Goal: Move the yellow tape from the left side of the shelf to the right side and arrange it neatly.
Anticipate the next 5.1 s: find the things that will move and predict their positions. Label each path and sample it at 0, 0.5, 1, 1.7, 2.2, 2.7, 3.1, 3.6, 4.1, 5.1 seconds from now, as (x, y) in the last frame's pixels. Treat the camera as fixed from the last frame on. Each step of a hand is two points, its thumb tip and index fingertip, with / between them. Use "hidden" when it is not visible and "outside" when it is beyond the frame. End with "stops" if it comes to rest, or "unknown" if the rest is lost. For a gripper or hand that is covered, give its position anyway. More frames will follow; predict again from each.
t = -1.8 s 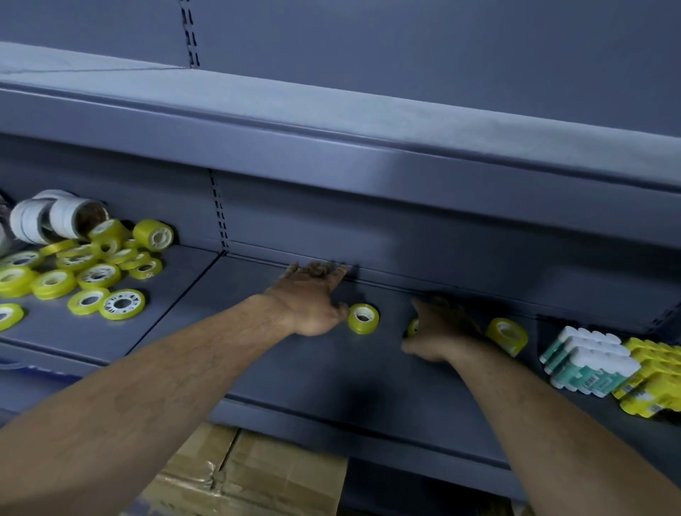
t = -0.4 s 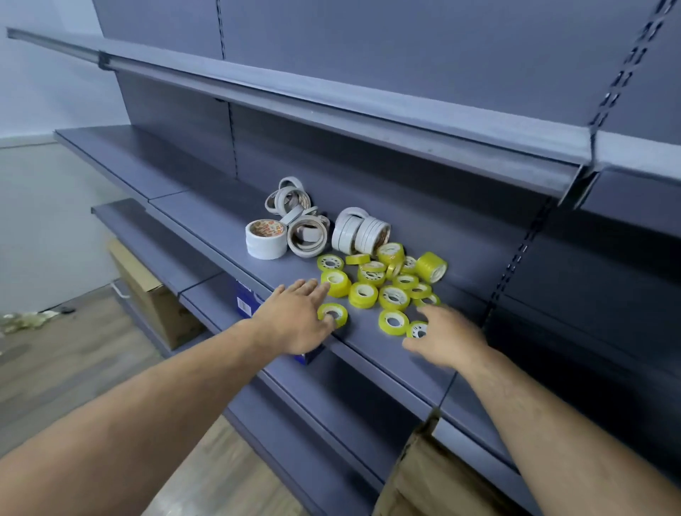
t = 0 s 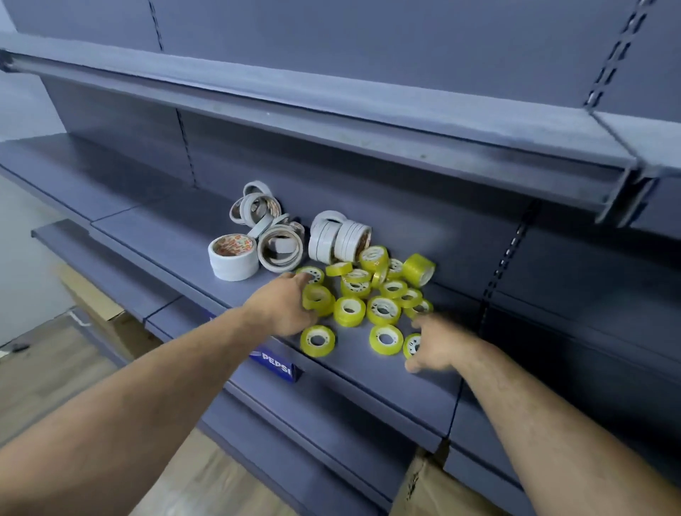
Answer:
yellow tape roll: (316, 297) (323, 301) (337, 286) (358, 278) (406, 307) (583, 402) outside outside outside outside
yellow tape roll: (414, 346) (417, 345) (417, 345) (414, 307) (461, 343) outside outside outside outside outside
left hand: (318, 316)/(310, 278) (325, 308)/(313, 294) (334, 307)/(337, 274) (352, 299)/(363, 261) (399, 329)/(414, 289) (601, 436)/(608, 379) outside outside outside outside
right hand: (410, 372)/(414, 329) (407, 368)/(420, 331) (406, 367)/(417, 325) (394, 323)/(414, 290) (441, 357)/(464, 321) outside outside outside outside outside

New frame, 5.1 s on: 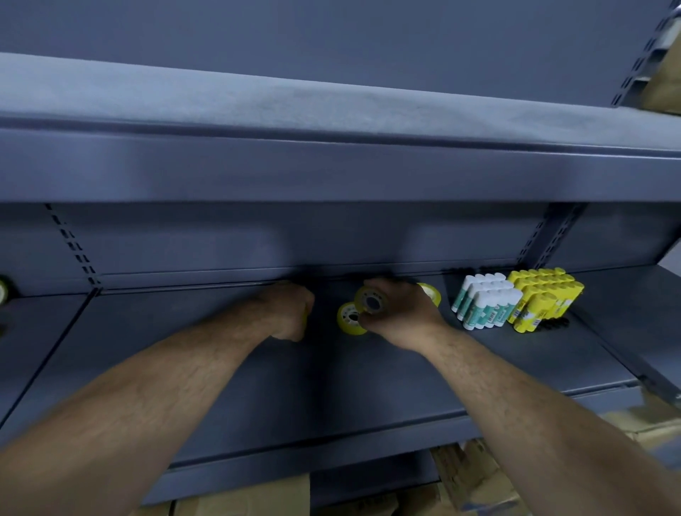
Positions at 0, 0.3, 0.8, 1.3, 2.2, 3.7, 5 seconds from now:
yellow tape roll: (309, 307) hidden hidden hidden (293, 315) stops
yellow tape roll: (370, 301) (372, 302) (366, 299) (367, 299) (349, 313) (270, 325) (270, 325)
left hand: (295, 328)/(304, 321) (297, 328)/(300, 325) (300, 328)/(298, 325) (294, 329)/(298, 328) (292, 300)/(289, 264) (44, 381)/(33, 326) outside
right hand: (359, 316)/(363, 281) (358, 318)/(363, 285) (357, 315)/(360, 288) (357, 315)/(361, 282) (347, 326)/(346, 302) (137, 349)/(155, 296) outside

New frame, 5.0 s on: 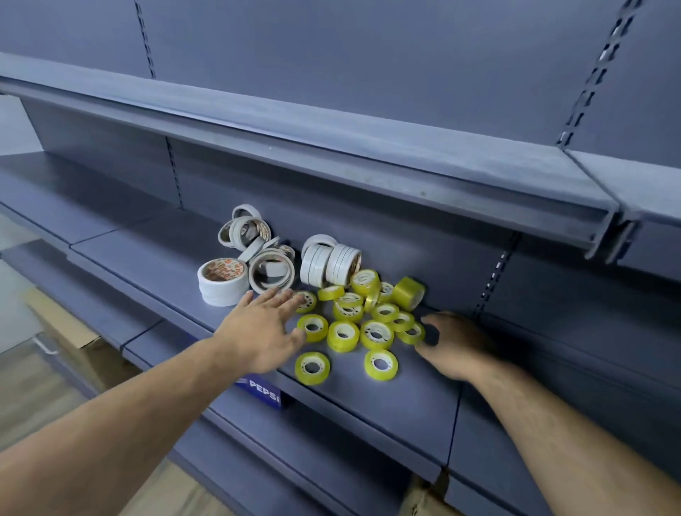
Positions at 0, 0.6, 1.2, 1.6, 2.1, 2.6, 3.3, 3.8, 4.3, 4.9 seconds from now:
yellow tape roll: (343, 334) (343, 334) (343, 334) (348, 334) (350, 341) (365, 299) (372, 310) (433, 356) (639, 474) outside
yellow tape roll: (415, 296) (412, 290) (438, 314) (445, 328) (444, 332) (447, 329) (449, 334) (503, 391) outside outside
yellow tape roll: hidden hidden hidden (438, 331) (437, 336) (432, 338) (412, 349) stops
left hand: (303, 326)/(303, 288) (328, 304)/(337, 275) (346, 333)/(354, 315) (349, 330)/(339, 322) (352, 357)/(351, 332) (358, 316)/(378, 295) (374, 300)/(389, 307) (433, 359)/(452, 351) (646, 503)/(680, 453) outside
right hand: (419, 341)/(425, 334) (395, 303)/(419, 288) (419, 320)/(432, 303) (424, 334)/(450, 323) (423, 340)/(442, 330) (431, 320)/(432, 307) (464, 311)/(436, 324) (522, 364)/(492, 372) outside outside

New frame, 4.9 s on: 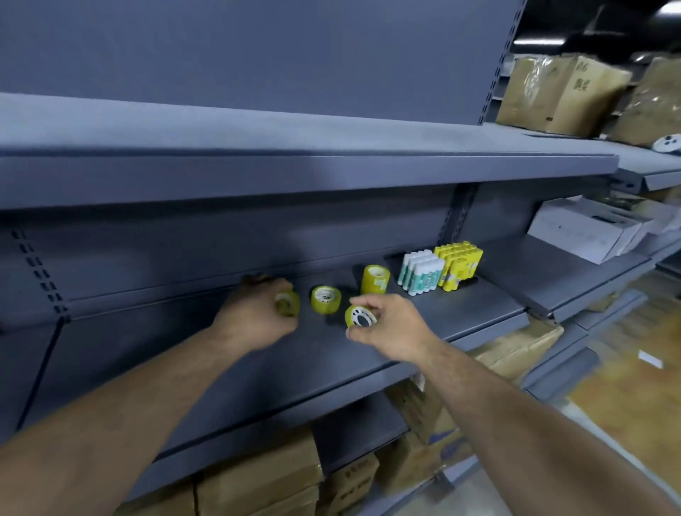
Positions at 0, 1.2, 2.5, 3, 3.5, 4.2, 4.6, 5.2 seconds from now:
yellow tape roll: (286, 303) (260, 293) (260, 299) (261, 299) (284, 297) (282, 299) (284, 298) (272, 301)
yellow tape roll: (361, 317) (320, 292) (319, 299) (318, 300) (326, 293) stops
left hand: (287, 318)/(286, 308) (282, 304)/(262, 288) (274, 307)/(255, 278) (276, 306)/(258, 278) (289, 308)/(280, 301) (283, 310)/(276, 304) (286, 305)/(287, 291) (277, 296)/(255, 264)
right hand: (346, 332)/(349, 301) (322, 304)/(316, 286) (330, 314)/(310, 296) (333, 315)/(308, 301) (335, 313)/(349, 310) (345, 330)/(355, 322) (331, 302)/(328, 281) (315, 298)/(309, 269)

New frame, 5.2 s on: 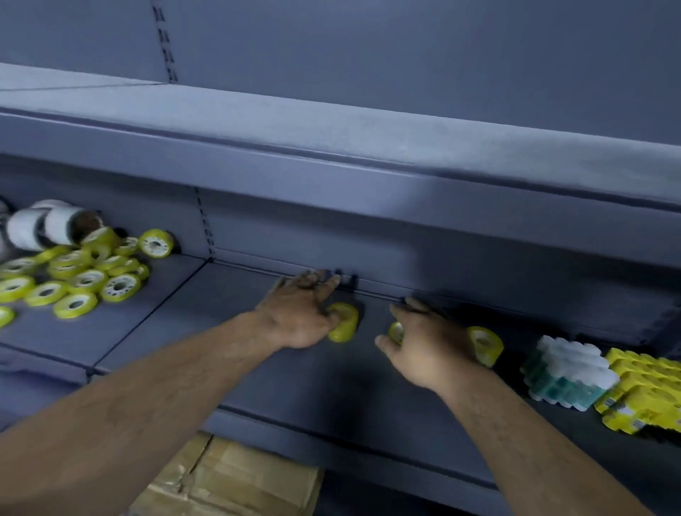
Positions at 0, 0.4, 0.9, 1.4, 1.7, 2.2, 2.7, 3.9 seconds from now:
yellow tape roll: (15, 288) (15, 288) (15, 288) (15, 288) (28, 282) (36, 269) (45, 257) (167, 309)
yellow tape roll: (120, 287) (120, 287) (120, 287) (120, 287) (119, 288) (120, 289) (130, 275) (238, 346)
left hand: (335, 312)/(334, 270) (163, 326)/(157, 284) outside outside outside/(12, 279) (13, 283)/(26, 276) (14, 265)/(35, 243) (136, 320)/(166, 301)
right hand: (373, 332)/(389, 298) (239, 326)/(259, 281) (14, 339)/(57, 291) (85, 300)/(102, 287) (85, 295)/(101, 283) (84, 297)/(99, 279) (83, 284)/(106, 253) (181, 356)/(222, 323)

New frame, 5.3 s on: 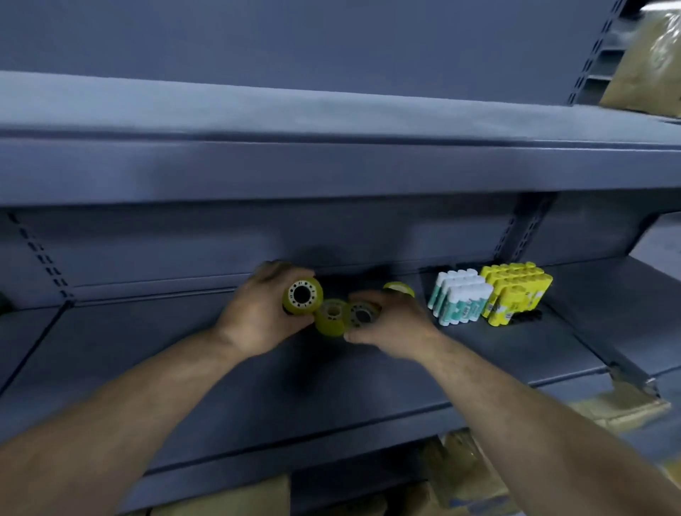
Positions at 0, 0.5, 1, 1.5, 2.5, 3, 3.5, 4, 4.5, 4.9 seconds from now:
yellow tape roll: (302, 295) (288, 286) (278, 285) (279, 284) (395, 278) (410, 286) stops
yellow tape roll: (363, 315) (338, 299) (331, 306) (328, 307) hidden hidden hidden hidden hidden hidden
left hand: (310, 322)/(310, 277) (302, 303)/(291, 267) (293, 298)/(280, 267) (296, 300)/(285, 275) (402, 297)/(398, 266) (410, 299)/(414, 273) (409, 305)/(418, 287) (409, 302)/(416, 297) (405, 312)/(414, 295) (423, 306)/(421, 251)
right hand: (345, 337)/(348, 297) (331, 320)/(332, 282) (328, 329)/(331, 301) (328, 328)/(317, 300) (448, 302)/(454, 314) (471, 321)/(455, 319) (467, 320)/(449, 318) (467, 326)/(452, 321) (468, 324)/(452, 320) (455, 312)/(439, 307)

